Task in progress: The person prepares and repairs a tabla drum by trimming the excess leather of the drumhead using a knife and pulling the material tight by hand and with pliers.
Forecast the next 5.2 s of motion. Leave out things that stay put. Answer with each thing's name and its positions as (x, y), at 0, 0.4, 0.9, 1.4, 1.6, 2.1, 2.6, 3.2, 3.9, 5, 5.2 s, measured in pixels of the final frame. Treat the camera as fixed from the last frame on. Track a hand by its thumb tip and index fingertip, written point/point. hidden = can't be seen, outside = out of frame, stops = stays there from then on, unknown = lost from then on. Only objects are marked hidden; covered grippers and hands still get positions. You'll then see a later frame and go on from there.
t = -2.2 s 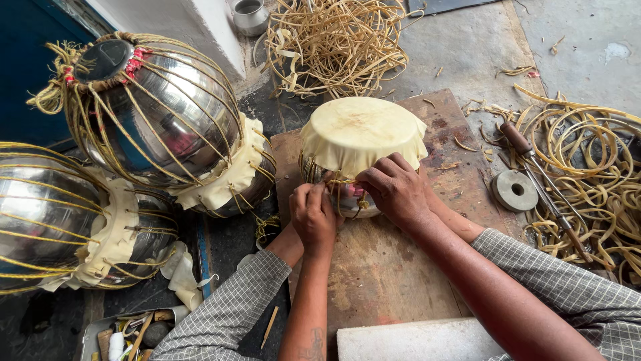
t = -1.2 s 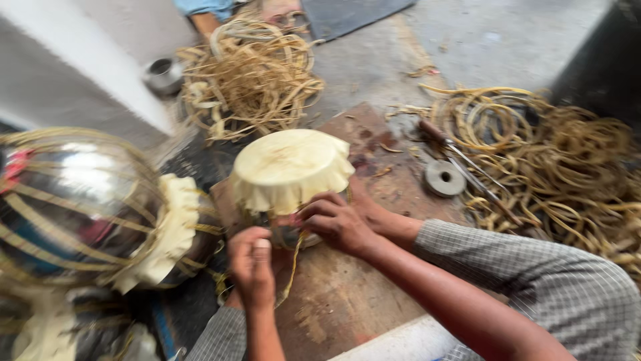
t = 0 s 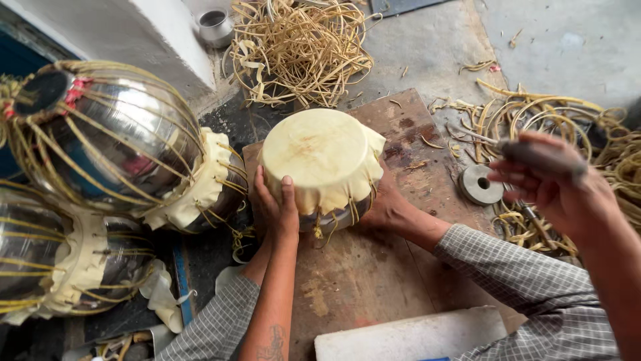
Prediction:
long awl with wooden handle: (516, 151) (438, 238) (395, 270) (385, 277) (378, 275) (366, 266) (362, 274) (358, 282) (345, 278) (275, 262) (272, 268)
long dark-bladed knife: (525, 210) (525, 210) (525, 210) (525, 210) (525, 210) (525, 210) (525, 210) (525, 210) (525, 210) (519, 186) (530, 183)
left hand: (288, 180)/(259, 167) (323, 212)/(315, 212) (325, 201)/(323, 196) (327, 197)/(325, 198) (327, 205)/(325, 204) (330, 208)/(328, 210) (327, 207)/(329, 209) (292, 157)/(265, 140) (291, 165)/(263, 147) (286, 174)/(259, 144) (273, 276)/(251, 236)
right hand: (542, 153)/(515, 135) (454, 294)/(453, 274) (411, 331)/(405, 287) (392, 320)/(388, 287) (386, 309)/(381, 288) (366, 289)/(363, 275) (358, 292)/(348, 273) (362, 295)/(341, 285) (346, 279)/(333, 267) (532, 211)/(534, 196) (534, 196)/(544, 183)

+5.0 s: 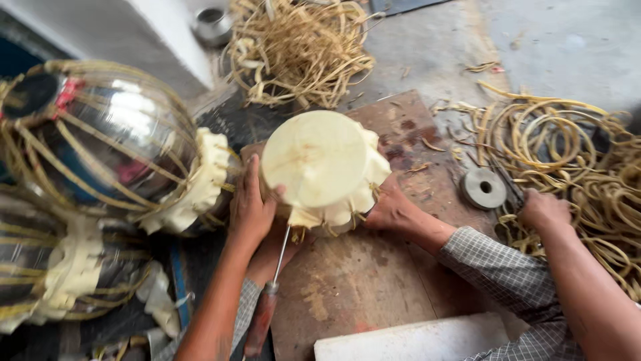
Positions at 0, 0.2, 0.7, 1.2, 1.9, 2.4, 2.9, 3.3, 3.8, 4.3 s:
small tabla drum with cream leather head: (322, 168) (314, 175) (314, 175) (314, 175) (314, 175) (314, 175) (314, 175) (314, 175) (316, 169) (309, 155)
long awl with wooden handle: (274, 281) (272, 288) (300, 292) (303, 291) (298, 290) (333, 335) (477, 195) (501, 187) (531, 176) (531, 176)
long dark-bladed knife: (513, 189) (524, 186) (323, 184) (293, 186) (335, 202) (338, 168) (539, 169) (545, 170) (528, 181) (504, 185)
left hand: (283, 188)/(253, 157) (273, 297)/(248, 255) (303, 317)/(298, 293) (300, 314)/(295, 292) (301, 237)/(261, 190) (314, 243)/(291, 201) (311, 227)/(295, 202) (307, 236)/(281, 230) (305, 240)/(299, 235) (289, 166)/(249, 154)
right hand: (526, 212)/(528, 198) (529, 198)/(537, 185) (348, 188)/(325, 164) (324, 189)/(302, 171) (350, 205)/(337, 181) (346, 179)/(345, 156) (534, 192)/(537, 172) (539, 185)/(553, 168) (528, 199)/(537, 185) (507, 202)/(511, 189)

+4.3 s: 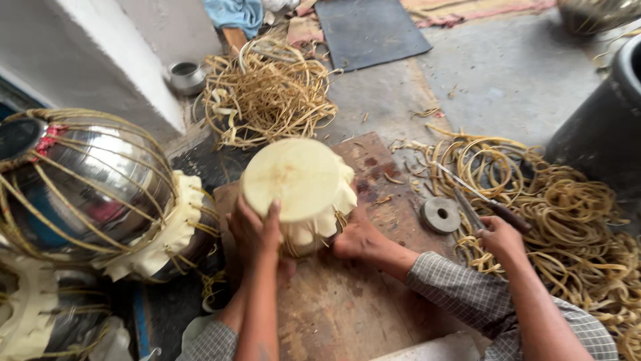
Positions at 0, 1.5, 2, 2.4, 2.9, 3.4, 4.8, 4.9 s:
small tabla drum with cream leather head: (296, 193) (303, 217) (292, 222) (289, 222) (292, 222) (297, 222) (294, 215) (294, 214)
long dark-bladed knife: (474, 217) (414, 216) (327, 208) (331, 213) (340, 227) (359, 242) (338, 209) (344, 215)
left hand: (278, 203)/(241, 192) (323, 209)/(306, 198) (308, 210)/(302, 207) (305, 211)/(301, 208) (306, 213)/(302, 210) (311, 216)/(305, 210) (315, 206)/(313, 206) (316, 206)/(314, 206)
right hand: (478, 232)/(481, 221) (422, 235)/(423, 215) (348, 225)/(330, 204) (354, 232)/(336, 211) (355, 248)/(342, 225) (368, 265)/(365, 235) (358, 226)/(345, 207) (358, 238)/(350, 215)

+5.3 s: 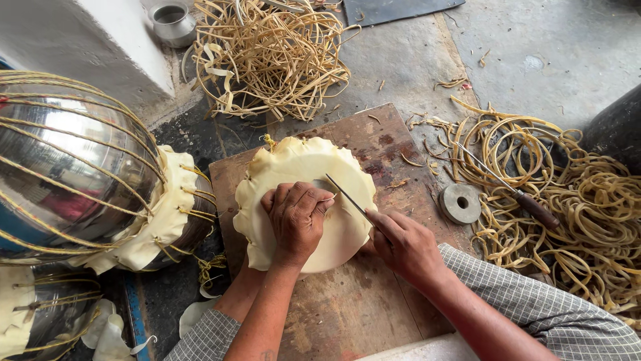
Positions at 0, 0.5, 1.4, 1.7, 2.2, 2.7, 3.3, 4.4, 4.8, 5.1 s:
small tabla drum with cream leather head: (304, 204) (309, 201) (294, 172) (308, 211) (304, 215) (301, 217) (302, 215) (310, 205) (299, 175) (315, 206)
long dark-bladed knife: (363, 212) (368, 228) (406, 244) (405, 229) (344, 197) (363, 209) (362, 218) (404, 251) (408, 250) (396, 237)
left hand: (331, 199)/(328, 197) (335, 201)/(331, 199) (309, 135)/(300, 132) (319, 194)/(313, 184) (319, 211)/(322, 204) (321, 209)/(324, 203) (325, 209)/(325, 205) (353, 195)/(335, 173) (315, 135)/(304, 136) (315, 203)/(319, 187)
right hand: (377, 231)/(369, 212) (374, 247)/(375, 226) (406, 260)/(412, 234) (417, 246)/(415, 221) (376, 217)/(352, 192) (382, 230)/(369, 205) (376, 238)/(369, 217) (403, 264)/(410, 239) (408, 267)/(414, 241) (405, 258)/(405, 229)

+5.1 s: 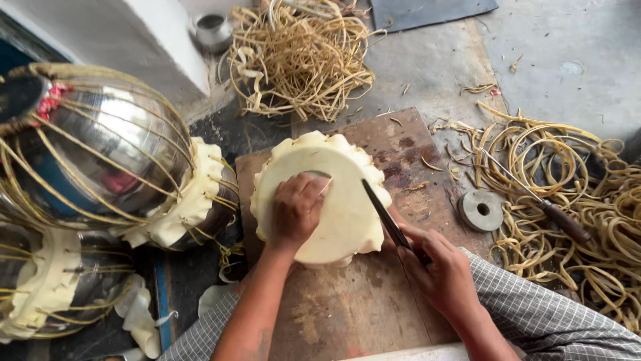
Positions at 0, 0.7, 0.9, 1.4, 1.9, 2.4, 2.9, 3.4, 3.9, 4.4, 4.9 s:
small tabla drum with cream leather head: (319, 199) (303, 198) (303, 198) (304, 198) (308, 188) (311, 199) (308, 198) stops
long dark-bladed knife: (395, 233) (347, 189) (357, 204) (361, 220) (361, 234) (416, 221) (352, 177) (344, 179) (346, 184) (350, 188) (350, 191)
left hand: (320, 196)/(324, 181) (311, 190)/(317, 179) (310, 188)/(319, 179) (314, 189)/(319, 182) (306, 165)/(308, 165) (322, 203)/(320, 197) (318, 183)/(315, 177) (318, 185)/(317, 181) (320, 188)/(321, 184) (321, 191)/(320, 187) (322, 194)/(321, 189)
right hand: (402, 253)/(404, 225) (365, 206)/(351, 186) (365, 236)/(362, 204) (370, 238)/(364, 216) (364, 249)/(368, 226) (420, 241)/(424, 214) (377, 194)/(360, 174) (373, 193)/(351, 175) (368, 203)/(355, 182) (365, 213)/(358, 187) (365, 212)/(357, 193)

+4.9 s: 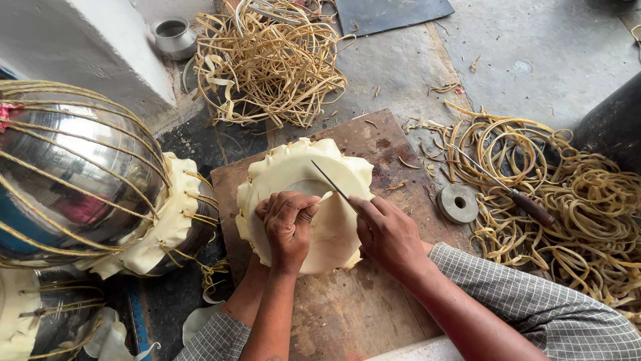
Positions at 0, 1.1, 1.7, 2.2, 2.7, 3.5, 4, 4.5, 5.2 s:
small tabla drum with cream leather head: (303, 206) (298, 189) (311, 203) (303, 204) (301, 201) (301, 201) (302, 200) (299, 184) (307, 202)
long dark-bladed knife: (346, 198) (405, 242) (404, 222) (370, 200) (340, 192) (349, 200) (356, 214) (347, 186) (373, 176)
left hand: (318, 204)/(317, 199) (306, 191)/(304, 192) (323, 228)/(310, 219) (322, 190)/(314, 186) (319, 190)/(317, 189) (322, 193)/(319, 196) (322, 194)/(316, 196) (299, 147)/(296, 148) (304, 165)/(310, 158)
right hand: (363, 219)/(353, 199) (404, 251)/(410, 230) (407, 239)/(411, 215) (383, 214)/(374, 193) (364, 208)/(348, 190) (362, 227)/(357, 201) (363, 233)/(361, 216) (344, 193)/(356, 177) (370, 181)/(375, 165)

